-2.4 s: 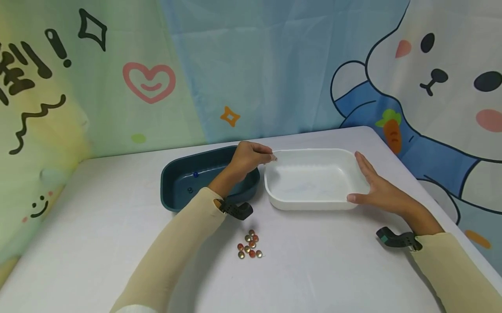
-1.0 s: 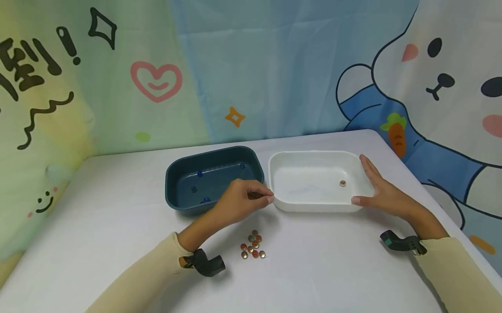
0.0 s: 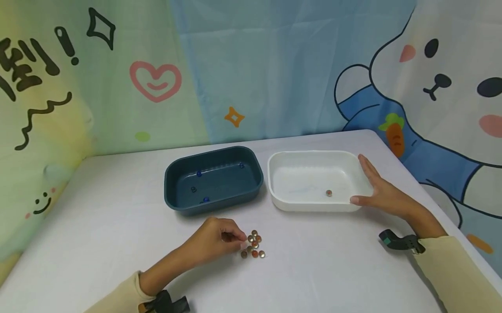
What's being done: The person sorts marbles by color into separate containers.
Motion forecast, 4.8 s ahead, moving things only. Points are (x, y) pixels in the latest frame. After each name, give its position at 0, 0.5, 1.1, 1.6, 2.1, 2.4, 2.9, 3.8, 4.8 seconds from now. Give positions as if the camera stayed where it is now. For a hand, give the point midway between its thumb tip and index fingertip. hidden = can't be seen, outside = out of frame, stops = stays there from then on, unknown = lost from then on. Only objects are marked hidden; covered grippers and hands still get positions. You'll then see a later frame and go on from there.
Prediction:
orange glass marble: (244, 255) (244, 255) (251, 258) (253, 262) (254, 255) (255, 251) (256, 244) (265, 203) (279, 182)
left hand: (251, 241) (249, 252) (257, 257) (265, 263) (264, 259) (262, 254) (261, 242) (271, 202) (284, 182)

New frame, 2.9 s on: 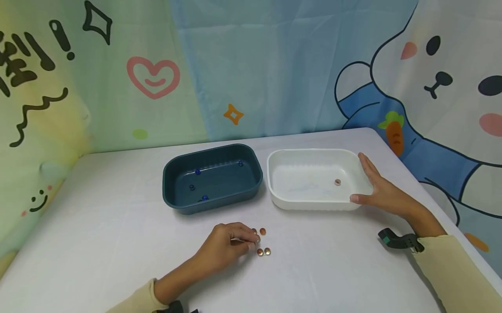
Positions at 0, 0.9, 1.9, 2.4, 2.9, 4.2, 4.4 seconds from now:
orange glass marble: (256, 243) (265, 201) (279, 181) (279, 175) (279, 167) (344, 176) (344, 176)
left hand: (260, 241) (271, 201) (284, 180) (284, 174) (284, 166) (286, 161) (287, 163)

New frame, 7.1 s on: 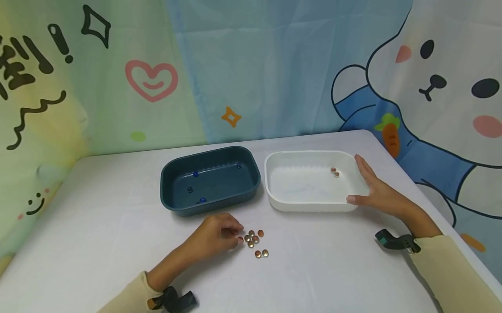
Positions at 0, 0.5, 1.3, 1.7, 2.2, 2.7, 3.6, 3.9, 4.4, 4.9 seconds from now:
red-orange glass marble: (240, 239) (240, 239) (240, 235) (241, 231) (248, 225) (251, 219) (269, 193) (275, 186) (278, 179) (280, 172)
left hand: (248, 233) (249, 236) (249, 232) (249, 230) (255, 224) (258, 218) (275, 193) (280, 186) (284, 178) (285, 172)

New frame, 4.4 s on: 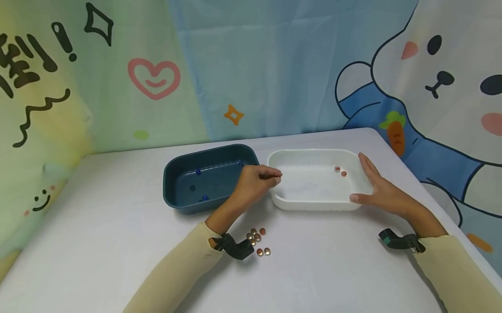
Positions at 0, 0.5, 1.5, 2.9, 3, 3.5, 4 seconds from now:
red-orange glass marble: (280, 177) (281, 171) (288, 163) (301, 170) stops
left hand: (286, 176) (287, 171) (295, 162) (273, 205) (268, 209) (257, 218) (255, 227)

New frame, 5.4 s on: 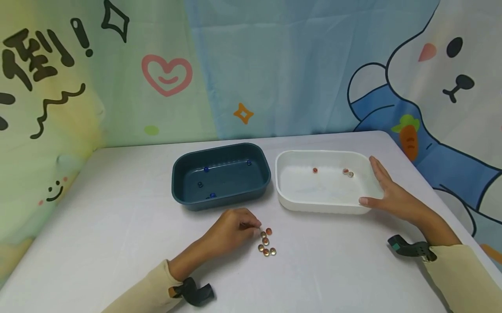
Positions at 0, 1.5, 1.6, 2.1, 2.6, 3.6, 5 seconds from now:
amber glass marble: (260, 229) (279, 194) (280, 192) (285, 186) (287, 177) (289, 167) (315, 174)
left hand: (265, 227) (285, 194) (287, 192) (290, 186) (293, 177) (295, 165) (297, 160)

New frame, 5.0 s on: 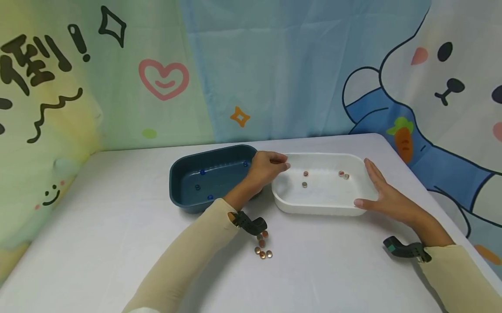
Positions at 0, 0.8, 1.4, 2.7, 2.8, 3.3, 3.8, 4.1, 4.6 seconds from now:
left hand: (292, 162) (287, 184) (283, 212) (261, 244) (261, 245) (263, 245) (264, 247) (265, 247) (260, 240)

